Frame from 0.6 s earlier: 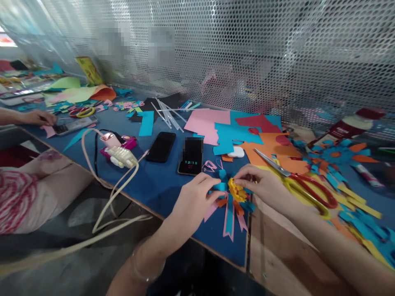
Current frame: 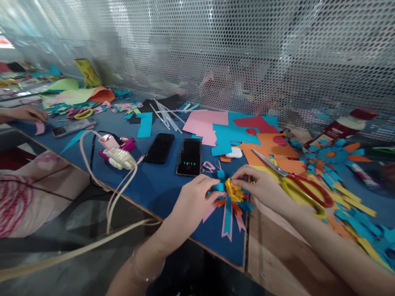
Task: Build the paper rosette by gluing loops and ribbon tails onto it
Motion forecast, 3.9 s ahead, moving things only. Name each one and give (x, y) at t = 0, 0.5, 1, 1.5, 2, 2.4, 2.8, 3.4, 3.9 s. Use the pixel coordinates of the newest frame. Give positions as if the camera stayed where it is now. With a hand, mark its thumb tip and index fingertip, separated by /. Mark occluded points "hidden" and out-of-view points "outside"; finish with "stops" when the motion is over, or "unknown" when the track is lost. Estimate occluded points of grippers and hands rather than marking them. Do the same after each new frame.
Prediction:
yellow paper flower rosette: (233, 190) (233, 191) (233, 191) (233, 191) (233, 188) (242, 184) (245, 197) (245, 182) (241, 184)
blue paper loop: (218, 187) (218, 187) (218, 185) (218, 184) (222, 177) (227, 175) (226, 191) (228, 166) (223, 165)
left hand: (221, 193)/(222, 184) (221, 193)/(222, 184) (219, 190)/(221, 181) (217, 186)/(221, 179) (220, 182)/(217, 160) (234, 192)/(225, 160) (244, 204)/(242, 185) (232, 172)/(234, 167) (226, 171)/(227, 174)
right hand: (232, 179)/(233, 181) (233, 180)/(234, 182) (233, 181)/(233, 182) (233, 180)/(233, 182) (236, 176)/(237, 179) (255, 180)/(255, 182) (260, 200)/(259, 204) (253, 171)/(253, 174) (248, 173)/(250, 175)

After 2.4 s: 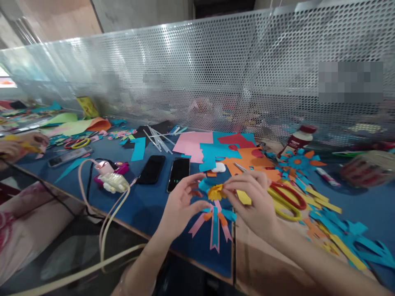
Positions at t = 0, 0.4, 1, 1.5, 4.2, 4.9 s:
yellow paper flower rosette: (216, 192) (217, 203) (220, 191) (218, 193) (222, 217) (223, 217)
blue paper loop: (204, 187) (202, 199) (207, 179) (204, 178) (202, 225) (203, 223)
left hand: (210, 200)/(203, 175) (217, 209)/(214, 193) (209, 183)/(212, 179) (205, 183)/(207, 186) (217, 218)/(210, 215) (217, 218)/(208, 214)
right hand: (226, 188)/(225, 190) (230, 204)/(226, 206) (225, 181)/(226, 183) (222, 184)/(224, 185) unknown

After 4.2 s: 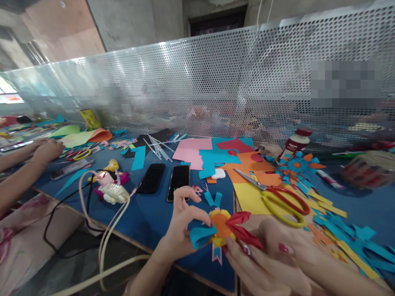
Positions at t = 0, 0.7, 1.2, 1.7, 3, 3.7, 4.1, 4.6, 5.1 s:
yellow paper flower rosette: (221, 226) (221, 227) (215, 207) (216, 203) (216, 202) (215, 202) (196, 199) (197, 204) (200, 207)
blue paper loop: (201, 236) (201, 233) (200, 197) (200, 189) (201, 187) (200, 190) (180, 191) (181, 194) (186, 195)
left hand: (216, 228)/(208, 225) (215, 228)/(207, 224) (212, 205)/(211, 198) (212, 198)/(209, 188) (204, 195)/(204, 195) (211, 197)/(207, 190) (193, 196)/(187, 190) (194, 200)/(190, 193) (199, 204)/(196, 194)

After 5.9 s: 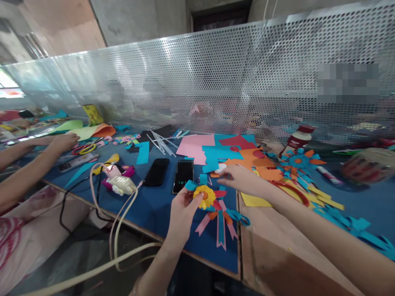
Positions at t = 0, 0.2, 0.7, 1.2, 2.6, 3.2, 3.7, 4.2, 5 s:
yellow hot glue gun: (110, 161) (110, 161) (110, 161) (110, 161) (110, 161) (110, 161) (110, 161) (94, 154) (193, 149)
yellow paper flower rosette: (204, 197) (202, 195) (202, 196) (202, 196) (182, 191) (185, 194) stops
blue paper loop: (190, 186) (188, 185) (186, 188) (186, 187) (172, 184) (171, 184) hidden hidden hidden
blue paper loop: (204, 178) (204, 178) (204, 178) (204, 178) (203, 191) (180, 184) (125, 211) (130, 211) (189, 188)
left hand: (203, 192)/(202, 185) (201, 191)/(199, 185) (202, 192)/(198, 188) (202, 191)/(198, 186) (181, 190)/(172, 175) (177, 194)/(177, 195) (130, 212)/(131, 216) (138, 213)/(139, 216) (188, 196)/(185, 198)
right hand: (216, 181)/(219, 182) (221, 189)/(223, 188) (208, 178)/(213, 176) (208, 182)/(213, 179) (205, 186)/(205, 183) (187, 177)/(186, 178) unknown

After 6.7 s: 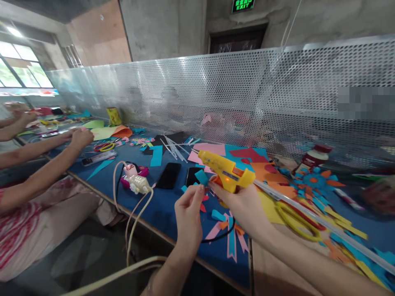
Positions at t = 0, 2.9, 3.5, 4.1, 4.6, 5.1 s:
yellow hot glue gun: (226, 171) (233, 185) (181, 171) (145, 162) stops
blue paper loop: (201, 177) (191, 182) (169, 193) (199, 187) (215, 180) (234, 193)
left hand: (202, 186)/(207, 193) (191, 186)/(190, 194) (171, 195)/(173, 199) (200, 190)/(201, 191) (196, 197)/(190, 191) (191, 195)/(189, 195)
right hand: (211, 181)/(212, 179) (227, 195)/(224, 197) unknown

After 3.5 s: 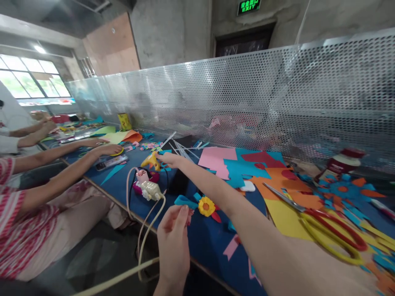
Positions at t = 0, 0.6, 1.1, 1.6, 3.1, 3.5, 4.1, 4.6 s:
yellow hot glue gun: (193, 178) (156, 167) stops
yellow paper flower rosette: (206, 206) (206, 206) (206, 205) (208, 209) (252, 235) stops
blue paper loop: hidden hidden hidden (196, 204) (228, 220) (230, 219) stops
blue paper loop: (185, 202) (215, 195) (231, 188) (254, 204) (274, 223) (270, 221) stops
left hand: (187, 205)/(188, 209) (216, 199)/(216, 200) (209, 205)/(203, 198) (205, 204)/(202, 203) (251, 229)/(225, 189) stops

